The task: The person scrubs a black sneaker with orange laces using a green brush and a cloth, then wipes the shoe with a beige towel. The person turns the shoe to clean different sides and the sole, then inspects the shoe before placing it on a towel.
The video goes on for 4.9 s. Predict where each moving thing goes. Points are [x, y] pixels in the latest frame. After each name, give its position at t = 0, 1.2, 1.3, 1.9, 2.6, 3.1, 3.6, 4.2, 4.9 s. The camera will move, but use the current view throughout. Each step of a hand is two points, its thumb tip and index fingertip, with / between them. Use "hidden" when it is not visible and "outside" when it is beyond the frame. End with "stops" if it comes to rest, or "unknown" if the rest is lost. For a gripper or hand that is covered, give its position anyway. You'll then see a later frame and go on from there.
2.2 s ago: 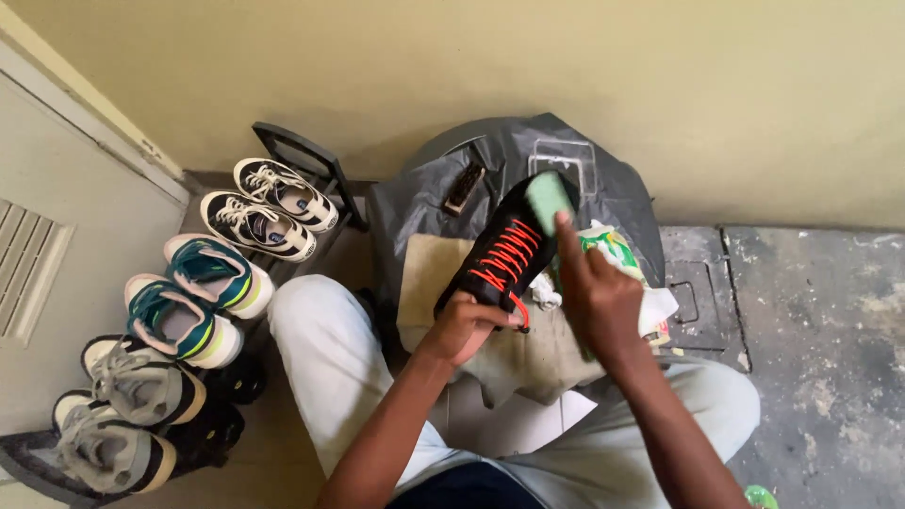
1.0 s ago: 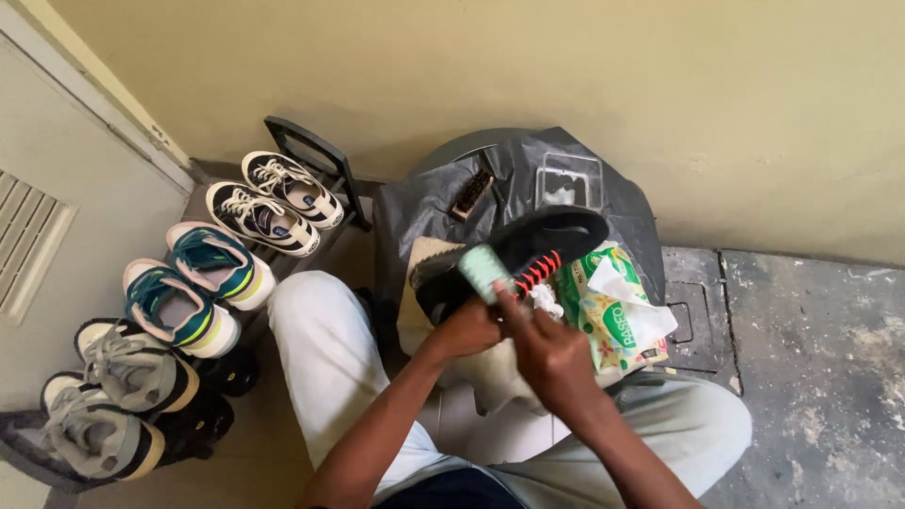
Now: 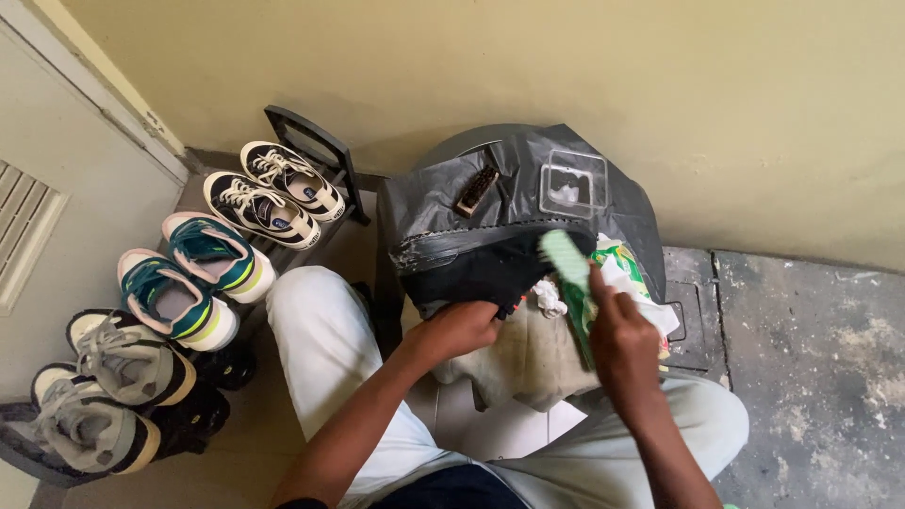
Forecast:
black sneaker with orange laces: [488, 266] [452, 249] [456, 247] [485, 264] [479, 258] [481, 258] [475, 253] [466, 250] [462, 251]
green brush: [570, 264] [529, 262] stops
green tissue pack: [625, 290] [625, 290] [612, 290] [648, 273] [660, 217] [649, 224] stops
crumpled white tissue: [547, 297] [547, 297] [547, 297] [547, 297] [547, 297] [547, 297] [547, 297] [525, 296] [532, 253]
crumpled white tissue: hidden hidden hidden [606, 277] [606, 277] [580, 248] [547, 212] [504, 209] [504, 209]
crumpled white tissue: hidden hidden hidden hidden [616, 248] [587, 224] [557, 199] [540, 185] [540, 185]
left hand: [494, 327]/[489, 326] [436, 228]/[440, 222] [442, 226]/[445, 221] [470, 239]/[475, 233] [459, 241]/[462, 232] [464, 244]/[462, 237] [458, 241]/[453, 234] [452, 240]/[442, 235] [447, 238]/[442, 230]
right hand: [609, 295]/[591, 270] [606, 310]/[660, 287] [594, 328]/[669, 300] [668, 300]/[677, 305] [660, 259]/[680, 252] [598, 271]/[596, 257] [551, 226]/[565, 199] [518, 306]/[537, 286] [568, 307]/[571, 288]

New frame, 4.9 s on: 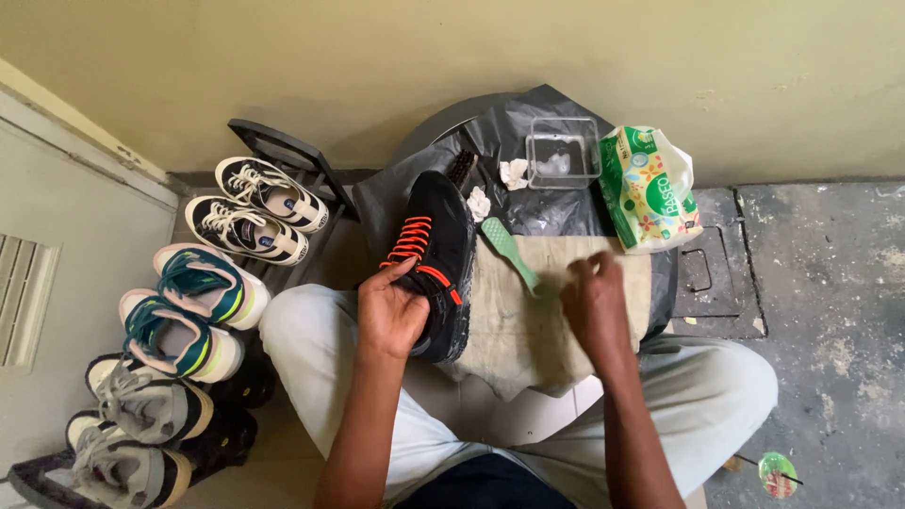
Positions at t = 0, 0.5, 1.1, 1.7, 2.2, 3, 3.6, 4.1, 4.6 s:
black sneaker with orange laces: [436, 263] [431, 261] [423, 258] [450, 264] [455, 268] [468, 270] [471, 280] [465, 275] [465, 275]
green brush: [509, 253] [503, 243] [524, 176] stops
beige cloth: [526, 314] [526, 314] [526, 314] [526, 314] [526, 314] [546, 304] [568, 334] [559, 339] [569, 345]
crumpled white tissue: [523, 237] [524, 202] stops
left hand: [417, 251]/[410, 244] [411, 251]/[405, 245] [399, 250]/[398, 238] [431, 255]/[428, 246] [436, 256]/[436, 242] [442, 251]/[448, 244] [455, 250]/[459, 248] stops
right hand: [568, 293]/[569, 273] [514, 274]/[520, 257] [588, 250]/[603, 239] [554, 271]/[566, 268] [555, 228]/[556, 228] [603, 273]/[607, 278] [515, 275]/[509, 248] [494, 344]/[482, 318] [501, 312]/[498, 284]

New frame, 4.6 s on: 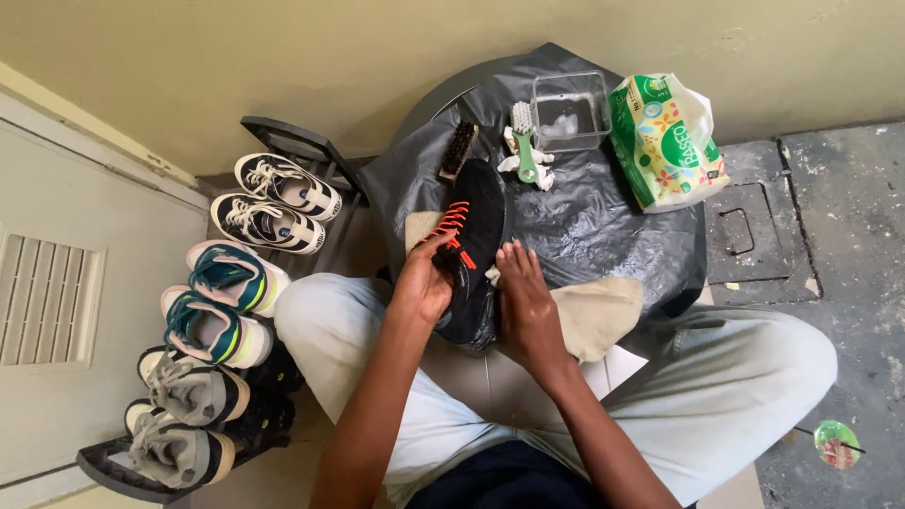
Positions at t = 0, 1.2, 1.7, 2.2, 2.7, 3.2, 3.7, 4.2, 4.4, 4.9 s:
right hand: [503, 283]/[497, 254] [513, 230]/[517, 220] [504, 300]/[494, 287] [529, 319]/[521, 314] [503, 334]/[492, 331] [497, 307]/[490, 305] [518, 218]/[514, 216] [506, 285]/[499, 279] [512, 286]/[510, 285] [509, 218]/[504, 214]

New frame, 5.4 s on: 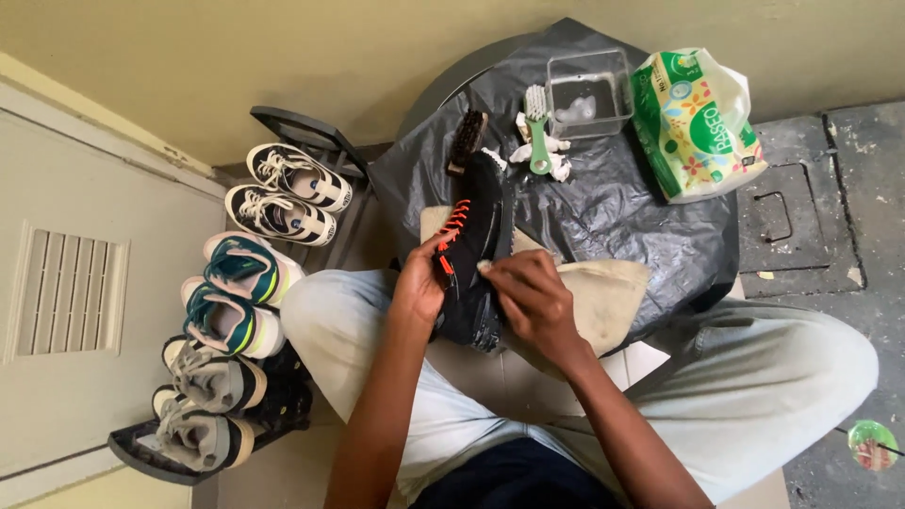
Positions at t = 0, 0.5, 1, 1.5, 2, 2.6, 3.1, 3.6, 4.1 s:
black sneaker with orange laces: [474, 249] [472, 250] [472, 254] [482, 257] [460, 254] [499, 250] [492, 255] [493, 253] [500, 251]
beige cloth: [588, 298] [595, 296] [567, 303] [571, 298] [564, 312] [573, 295] [568, 274] [560, 306] [579, 267]
left hand: [455, 232]/[462, 228] [457, 230]/[467, 228] [450, 228]/[460, 229] [478, 240]/[485, 238] [431, 258]/[442, 240] [489, 246]/[501, 240] [505, 304]/[487, 274] [498, 292]/[492, 275] [503, 288]/[496, 263]
right hand: [494, 281]/[481, 272] [501, 240]/[491, 233] [531, 297]/[523, 297] [645, 297]/[652, 312] [573, 374]/[603, 369] [560, 328]/[586, 272] [524, 310]/[534, 268] [514, 388]/[521, 349] [547, 288]/[548, 244]

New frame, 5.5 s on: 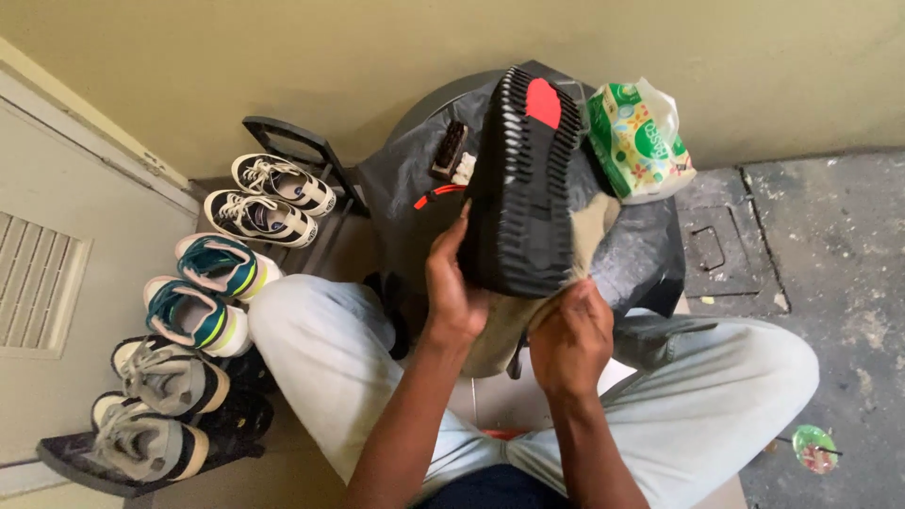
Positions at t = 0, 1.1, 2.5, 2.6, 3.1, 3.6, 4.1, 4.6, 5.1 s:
black sneaker with orange laces: [523, 184] [522, 217] [523, 277] [516, 276] [499, 258] [470, 258] [477, 239] [447, 227] [465, 228]
beige cloth: [573, 262] [657, 172] [634, 153] [633, 161] [601, 168] [569, 156] [564, 141] [560, 153] [560, 263]
left hand: [468, 210]/[480, 198] [478, 247]/[504, 263] [446, 252]/[409, 275] [444, 240]/[401, 261] [459, 189]/[408, 200] [469, 185]/[419, 210] [509, 176]/[480, 208] [425, 169]/[381, 192] [423, 221]/[400, 252]
right hand: [585, 288]/[553, 286] [605, 213]/[592, 164] [693, 180]/[651, 175] [686, 200]/[648, 201] [691, 254]/[619, 233] [651, 258]/[575, 253] [547, 259]/[499, 209] [621, 232]/[565, 211] [600, 241]/[577, 221]

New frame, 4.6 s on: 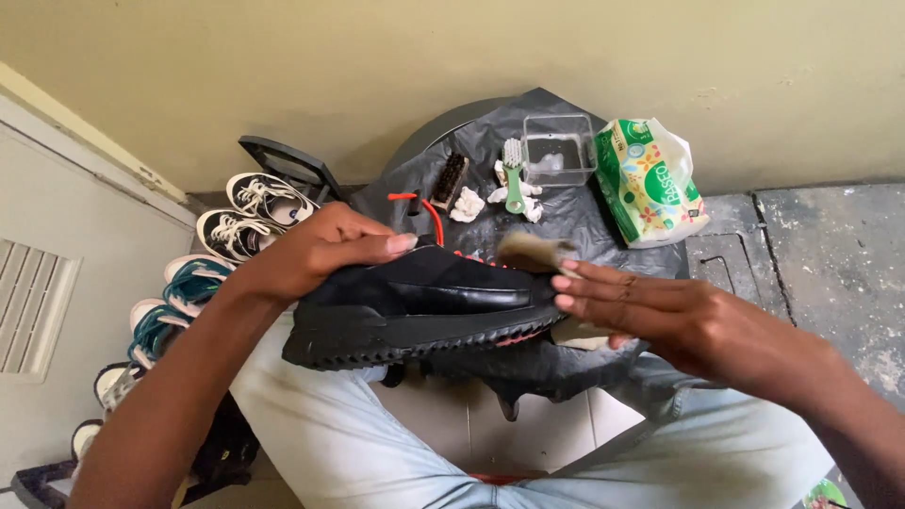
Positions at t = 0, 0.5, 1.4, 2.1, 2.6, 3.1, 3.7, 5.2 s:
black sneaker with orange laces: [431, 308] [445, 315] [495, 265] [374, 217] [388, 197] [405, 199] [393, 212] [393, 212]
beige cloth: [554, 271] [556, 354] [513, 388] [513, 388] [513, 388] [513, 388] [564, 352] [638, 291]
left hand: [409, 244]/[358, 268] [406, 299]/[379, 330] [501, 318]/[500, 353] [385, 273]/[336, 227] [374, 230]/[356, 197] [395, 215]/[377, 191] [531, 362]/[539, 340] [445, 127]/[434, 121]
right hand: [625, 325]/[562, 302] [602, 309]/[578, 286] [507, 293]/[527, 244] [425, 232]/[404, 193] [418, 194]/[400, 167] [424, 191]/[418, 168] [589, 384]/[583, 369] outside/[898, 79]

